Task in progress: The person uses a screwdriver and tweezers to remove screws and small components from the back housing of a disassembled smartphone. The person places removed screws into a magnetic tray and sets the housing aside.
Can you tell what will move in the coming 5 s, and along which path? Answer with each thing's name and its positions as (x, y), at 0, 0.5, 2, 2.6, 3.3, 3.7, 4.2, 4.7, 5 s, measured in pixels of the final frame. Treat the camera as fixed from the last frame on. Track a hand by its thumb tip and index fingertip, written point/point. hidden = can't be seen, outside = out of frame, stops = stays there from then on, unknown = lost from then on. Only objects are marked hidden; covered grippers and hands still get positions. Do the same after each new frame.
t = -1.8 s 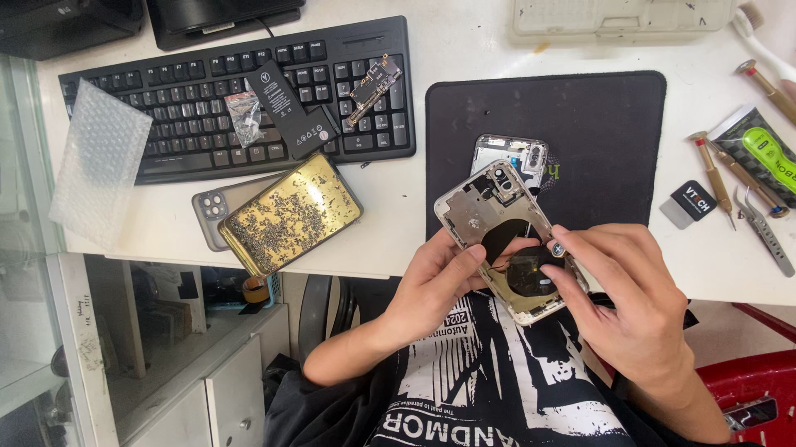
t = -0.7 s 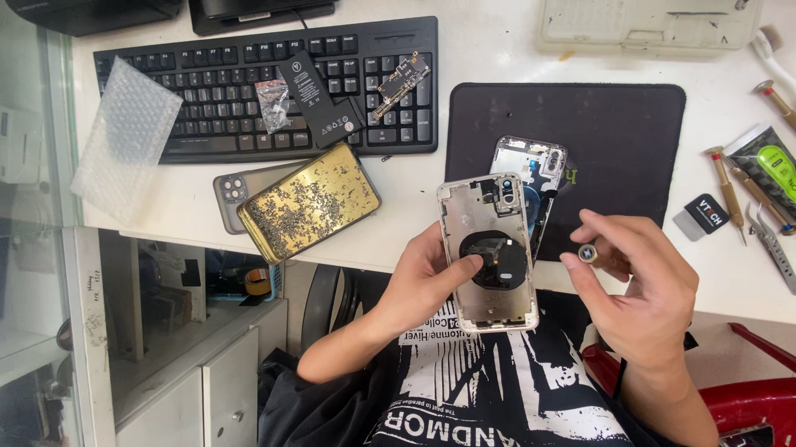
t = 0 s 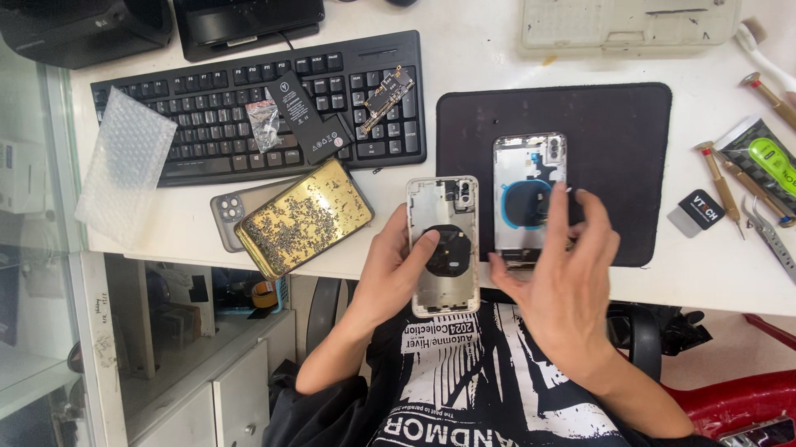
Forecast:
silver phone housing with black coil: (444, 246) (491, 229) (530, 233) (494, 232) (492, 227) (504, 223) stops
phone housing with blue-ringed coil: (530, 201) (629, 150) stops
gold precision screwdriver: (575, 233) (688, 219) (574, 264) (488, 235) (497, 235) (491, 240) (504, 242) (505, 242) (493, 237)
left hand: (435, 235)/(441, 214) (479, 274)/(431, 206) (484, 278)/(473, 185) (480, 269)/(467, 183) stops
right hand: (499, 260)/(563, 189) (616, 229)/(732, 173) (558, 265)/(598, 248) (495, 236)/(487, 217) (504, 232)/(492, 217) (492, 234)/(494, 222) (509, 239)/(499, 221) (506, 235)/(500, 220) (493, 234)/(488, 215)

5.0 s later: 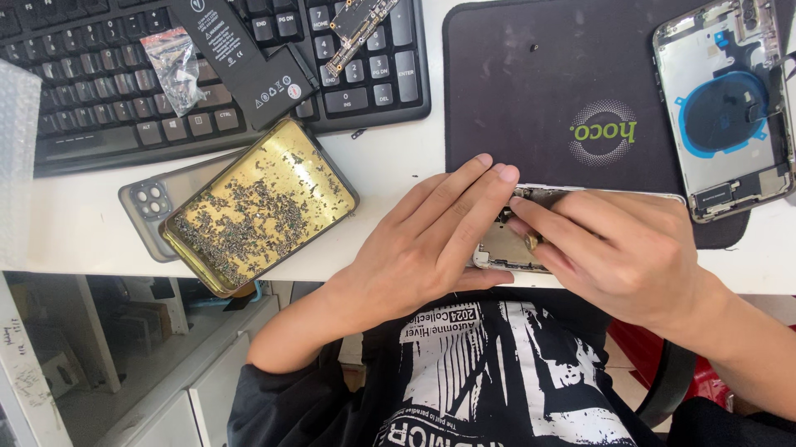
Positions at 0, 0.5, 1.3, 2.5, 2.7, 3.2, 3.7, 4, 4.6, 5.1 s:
silver phone housing with black coil: (560, 227) (560, 235) (539, 225) (511, 225) (508, 225) (533, 232) (538, 229) (540, 228) (561, 228) (572, 233)
gold precision screwdriver: (527, 236) (612, 216) (525, 228) (584, 201) (585, 201) (573, 222) (545, 223) (538, 231) (553, 249) (720, 277)
left hand: (504, 278)/(502, 173) (504, 288)/(503, 176) (507, 280)/(506, 178) (495, 271)/(484, 170) (496, 273)/(481, 173) (504, 282)/(504, 174) (506, 281)/(506, 174) (513, 286)/(507, 180) (507, 306)/(524, 197) (525, 305)/(508, 189)
right hand: (526, 231)/(522, 208) (575, 207)/(575, 189) (535, 221)/(531, 206) (574, 196)/(574, 181) (572, 194)/(573, 179) (554, 210)/(553, 197) (541, 219)/(538, 197) (536, 222)/(535, 208) (556, 249)/(548, 222) outside/(749, 269)

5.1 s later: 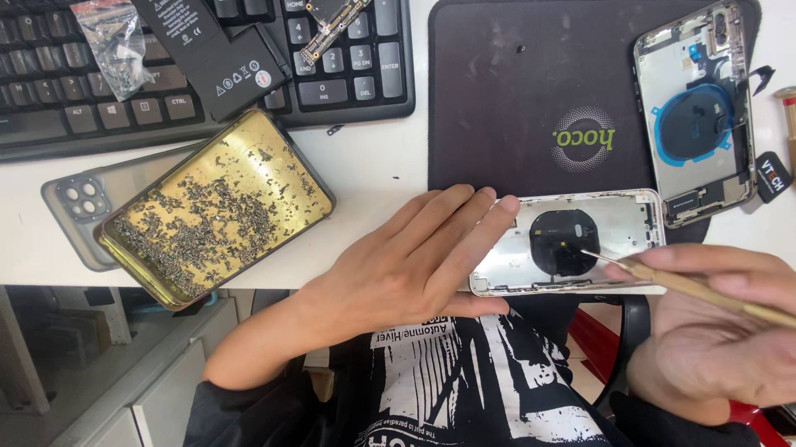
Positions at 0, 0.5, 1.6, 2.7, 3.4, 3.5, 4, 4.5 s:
silver phone housing with black coil: (563, 243) (586, 240) (589, 236) (589, 238) (594, 237) (596, 234) (597, 221) (591, 219)
gold precision screwdriver: (690, 287) (560, 272) (566, 282) (540, 254) (549, 255) (548, 252) (547, 238) (545, 243)
left hand: (512, 314)/(502, 196) (521, 314)/(500, 190) (524, 313)/(505, 193) (518, 312)/(512, 204) (519, 313)/(510, 212) (519, 311)/(510, 215) (519, 303)/(514, 208) (515, 301)/(502, 202)
right hand: (785, 343)/(714, 280) (555, 283)/(572, 284) (550, 278)/(550, 267) (529, 279)/(537, 243) (550, 274)/(541, 243) (553, 273)/(544, 241) (565, 270)/(543, 223) (557, 278)/(527, 223)

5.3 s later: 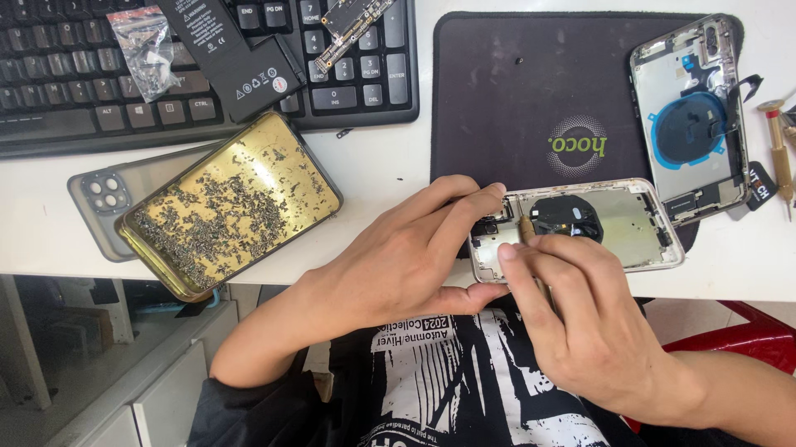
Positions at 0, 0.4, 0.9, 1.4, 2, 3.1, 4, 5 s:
silver phone housing with black coil: (573, 230) (574, 232) (570, 229) (564, 228) (577, 227) (567, 221) (567, 216) (552, 212)
gold precision screwdriver: (535, 258) (538, 256) (542, 240) (665, 220) (642, 223) (531, 249) (523, 262) (545, 207)
left hand: (501, 299)/(494, 190) (504, 300)/(497, 191) (502, 302)/(492, 190) (494, 301)/(504, 200) (545, 236)/(543, 217) (491, 288)/(476, 197) (495, 291)/(471, 182) (480, 286)/(463, 159)
right hand: (532, 286)/(511, 246) (541, 279)/(518, 246) (551, 256)/(553, 231) (711, 217)/(701, 185) (688, 217)/(678, 175) (538, 277)/(550, 278) (537, 285)/(551, 281) (539, 217)/(563, 155)

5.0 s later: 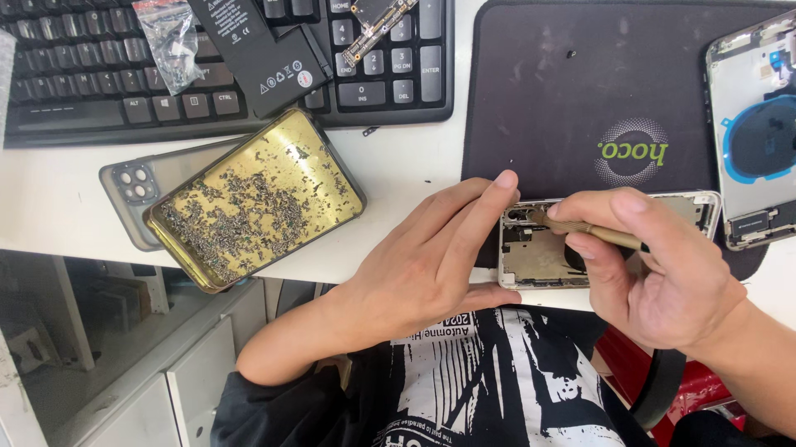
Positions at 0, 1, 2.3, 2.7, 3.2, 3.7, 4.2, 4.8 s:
silver phone housing with black coil: (603, 240) (594, 250) (552, 261) (548, 264) (553, 263) (574, 261) (596, 263) (606, 261)
gold precision screwdriver: (595, 231) hidden (497, 221) (498, 221) (508, 229) (564, 231) (693, 197) (734, 190)
left hand: (512, 308)/(505, 175) (508, 299)/(488, 159) (495, 299)/(477, 169) (493, 297)/(474, 168) (502, 299)/(464, 167) (501, 311)/(481, 176) (542, 278)/(534, 231) (475, 168)/(496, 140)
right hand: (585, 238)/(623, 178) (539, 264)/(548, 245) (528, 249)/(531, 225) (540, 244)/(514, 214) (520, 248)/(485, 177) (543, 248)/(534, 154) (667, 204)/(747, 98) (696, 191)/outside

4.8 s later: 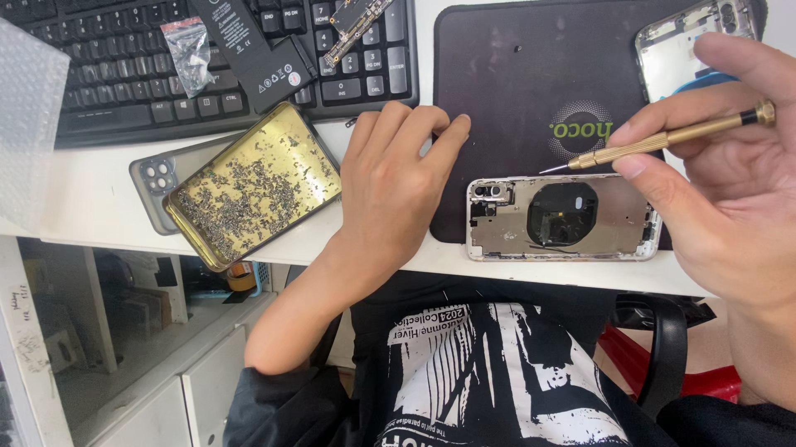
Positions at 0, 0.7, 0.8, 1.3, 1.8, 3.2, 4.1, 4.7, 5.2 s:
silver phone housing with black coil: (563, 217) (572, 216) (583, 215) (577, 211) (580, 209) (550, 209) (510, 225) (543, 214) (560, 213)
gold precision screwdriver: (659, 142) (604, 256) (603, 259) outside (678, 262) (493, 207) (566, 189) (623, 175) (633, 165)
left hand: (448, 146)/(461, 118) (493, 290)/(484, 172) (496, 285)/(488, 168) (498, 263)/(498, 165) (494, 271)/(495, 162) (486, 265)/(482, 155) (481, 270)/(473, 157) (495, 252)/(476, 161) (491, 187)/(493, 167)
right hand: (634, 150)/(703, 55) (586, 252)/(659, 222) (587, 272)/(646, 248) outside (675, 267)/(701, 241) (524, 243)/(500, 213) (498, 239)/(456, 163) (604, 176)/(651, 82) (610, 168)/(666, 85)

